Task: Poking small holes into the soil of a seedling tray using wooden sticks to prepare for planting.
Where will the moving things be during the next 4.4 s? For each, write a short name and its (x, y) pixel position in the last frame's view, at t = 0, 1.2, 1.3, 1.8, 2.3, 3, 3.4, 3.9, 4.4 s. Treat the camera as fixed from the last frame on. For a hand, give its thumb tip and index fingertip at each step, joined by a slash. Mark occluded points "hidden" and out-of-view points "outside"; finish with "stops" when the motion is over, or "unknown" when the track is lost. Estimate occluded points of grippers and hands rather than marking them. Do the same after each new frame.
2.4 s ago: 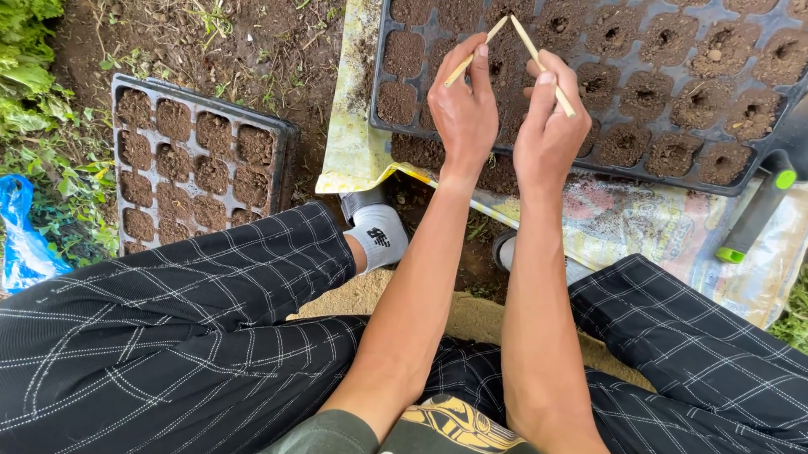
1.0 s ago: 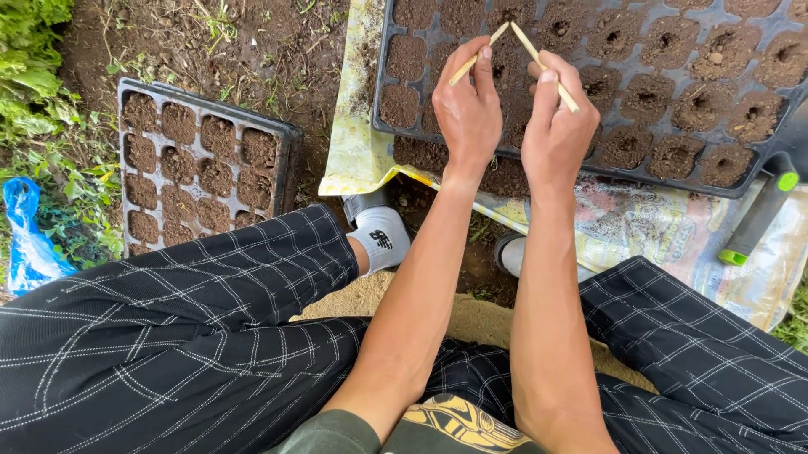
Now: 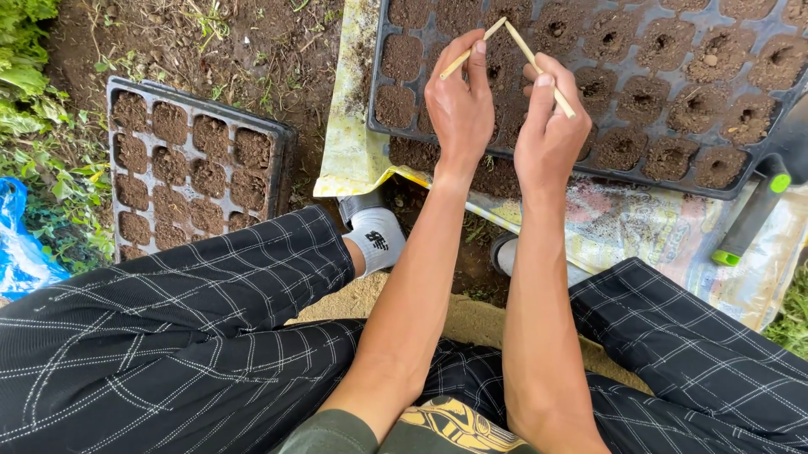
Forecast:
thin wooden stick: (472, 48) (471, 48) (472, 46) (471, 51) (472, 53) (417, 9) hidden hidden hidden
thin wooden stick: (539, 68) (542, 66) (542, 66) (544, 70) (539, 74) (601, 27) outside outside outside
left hand: (482, 51)/(483, 35) (481, 50)/(481, 33) (481, 48)/(481, 31) (479, 51)/(480, 35) (481, 54)/(480, 38) outside outside outside outside
right hand: (545, 80)/(538, 59) (550, 79)/(543, 55) (549, 79)/(543, 56) (551, 79)/(542, 55) (546, 81)/(538, 57) (599, 23)/outside outside outside outside

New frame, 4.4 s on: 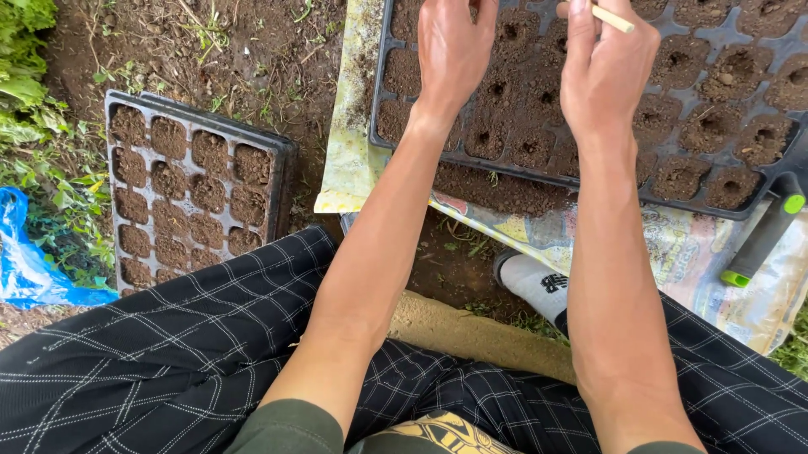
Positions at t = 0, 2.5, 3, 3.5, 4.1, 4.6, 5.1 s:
thin wooden stick: (597, 11) (606, 28) (609, 29) (618, 29) (611, 26) (614, 25) (659, 17)
right hand: outside (573, 11)/(566, 17) (578, 7)/(571, 13) (582, 7)/(576, 30) (581, 10)/(571, 19) (581, 5)/(574, 23) outside/(607, 15)

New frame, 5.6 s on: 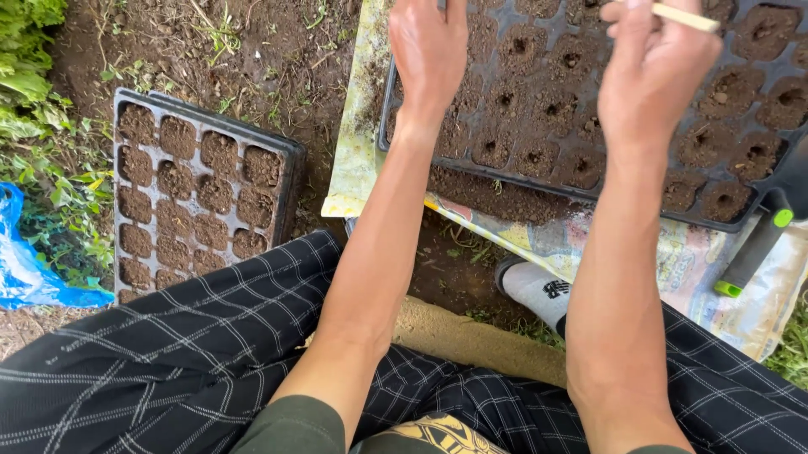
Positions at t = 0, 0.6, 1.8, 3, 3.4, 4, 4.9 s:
thin wooden stick: (656, 10) (552, 20) (554, 28) (555, 32) (553, 27) (574, 33) (535, 63)
left hand: outside outside/(453, 23) unknown
right hand: outside (524, 4)/(517, 10) (525, 13)/(519, 25) (526, 17)/(522, 11) (530, 15)/(523, 3) (577, 23)/(562, 14) (532, 58)/(523, 48)

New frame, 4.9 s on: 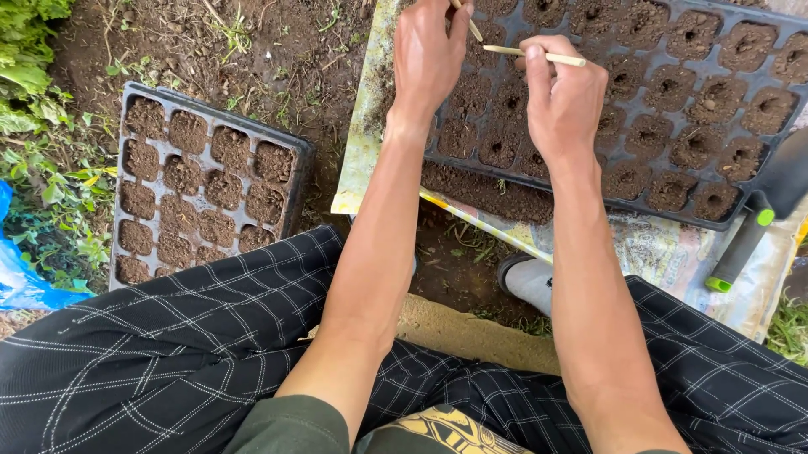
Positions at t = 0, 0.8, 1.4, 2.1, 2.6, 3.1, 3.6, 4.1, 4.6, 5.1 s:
thin wooden stick: (466, 18) (462, 10) (458, 4) (460, 9) (456, 10) (471, 13) (468, 19) (463, 19) (429, 62) (426, 103)
thin wooden stick: (534, 54) (535, 50) (528, 52) (531, 51) (530, 54) (531, 57) (530, 60) (548, 56) (602, 84) (540, 141)
left hand: (467, 7)/(470, 6) (469, 11)/(474, 11) (466, 11)/(471, 8) (469, 14)/(473, 14) (464, 12)/(469, 12) (475, 13)/(476, 18) (475, 22)/(479, 24) (466, 15)/(468, 21) (433, 55)/(436, 50) (436, 110)/(434, 101)
right hand: (532, 48)/(522, 41) (531, 41)/(521, 38) (522, 44)/(515, 41) (525, 44)/(519, 37) (525, 44)/(517, 43) (524, 51)/(516, 47) (527, 53)/(520, 48) (545, 48)/(535, 43) (618, 73)/(592, 65) (548, 140)/(529, 128)

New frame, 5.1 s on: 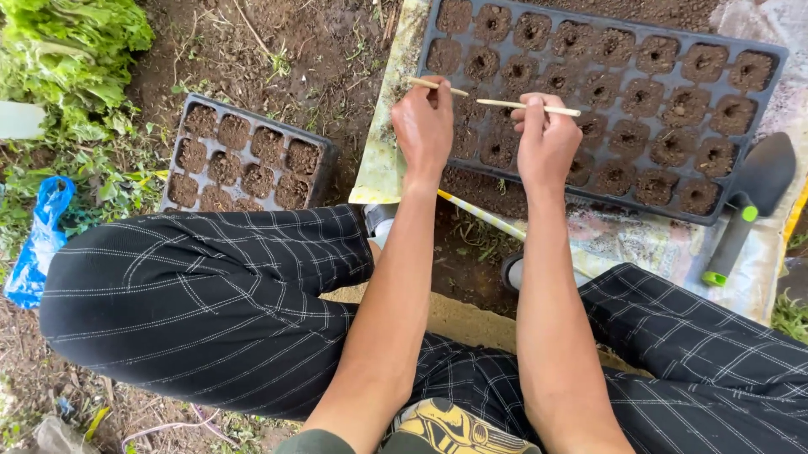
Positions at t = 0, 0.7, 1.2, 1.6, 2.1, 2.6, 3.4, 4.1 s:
left hand: (445, 91)/(444, 85) (454, 95)/(455, 93) (452, 98)/(454, 94) (450, 99)/(452, 96) (450, 96)/(452, 94) stops
right hand: (535, 103)/(520, 100) (523, 109)/(516, 101) (524, 107)/(515, 100) (521, 108)/(512, 104) (523, 106)/(514, 101) (523, 107)/(514, 102) (516, 107)/(509, 103) (542, 107)/(526, 104)

